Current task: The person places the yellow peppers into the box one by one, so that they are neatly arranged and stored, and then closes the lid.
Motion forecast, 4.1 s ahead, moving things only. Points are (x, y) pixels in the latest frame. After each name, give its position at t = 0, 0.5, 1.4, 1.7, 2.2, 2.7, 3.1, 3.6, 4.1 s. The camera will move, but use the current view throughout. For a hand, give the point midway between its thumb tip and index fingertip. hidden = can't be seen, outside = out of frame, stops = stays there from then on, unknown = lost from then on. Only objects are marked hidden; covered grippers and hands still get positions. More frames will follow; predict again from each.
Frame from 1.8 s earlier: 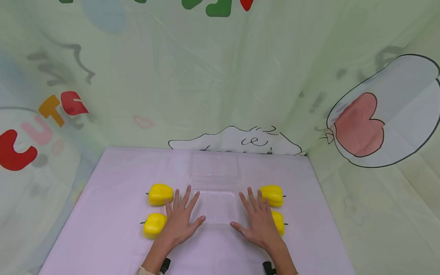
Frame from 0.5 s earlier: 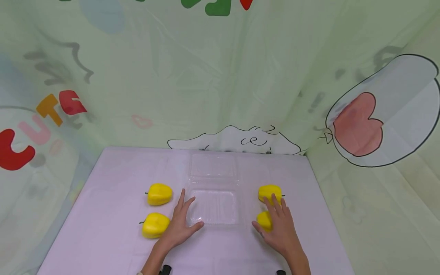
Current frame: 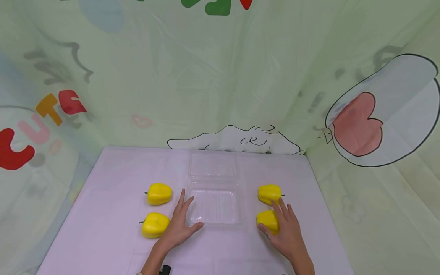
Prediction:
yellow bell pepper: (269, 222) (269, 222) (269, 221) (270, 221) (269, 221) (269, 220) (268, 218) (267, 216) (263, 214)

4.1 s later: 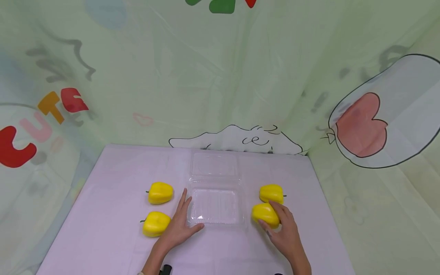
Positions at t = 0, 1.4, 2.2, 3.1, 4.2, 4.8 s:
yellow bell pepper: (265, 215) (245, 213) (237, 212) (232, 211) (229, 212) (228, 212)
right hand: (274, 210) (253, 209) (244, 208) (239, 208) (237, 210) (235, 209)

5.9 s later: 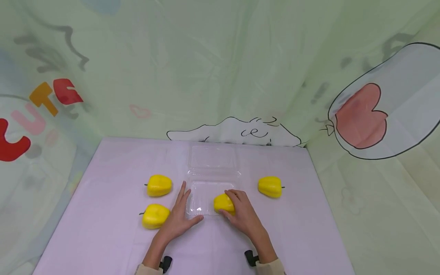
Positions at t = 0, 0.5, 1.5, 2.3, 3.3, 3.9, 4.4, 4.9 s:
right hand: (233, 201) (232, 201) (237, 198) (281, 185) (284, 184) (284, 184) (285, 184) (281, 182)

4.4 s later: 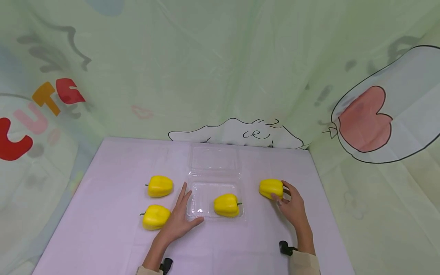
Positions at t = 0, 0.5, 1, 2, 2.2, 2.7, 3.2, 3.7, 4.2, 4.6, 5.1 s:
yellow bell pepper: (272, 189) (267, 186) (256, 185) (234, 183) (232, 183) (230, 182) stops
right hand: (286, 187) (283, 185) (271, 184) (250, 183) (247, 183) (243, 182) (241, 182) stops

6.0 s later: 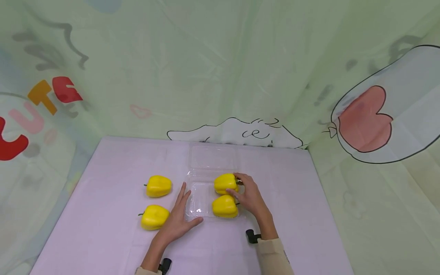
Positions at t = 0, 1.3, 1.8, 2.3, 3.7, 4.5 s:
right hand: (240, 181) (239, 186) (239, 187) (241, 187) (243, 190) (243, 191)

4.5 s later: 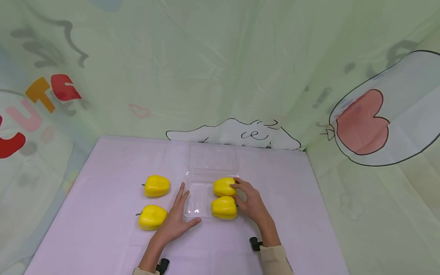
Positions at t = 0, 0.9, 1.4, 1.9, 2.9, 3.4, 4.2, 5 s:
right hand: (242, 191) (242, 186) (242, 187) (242, 186) (245, 200) (242, 208) stops

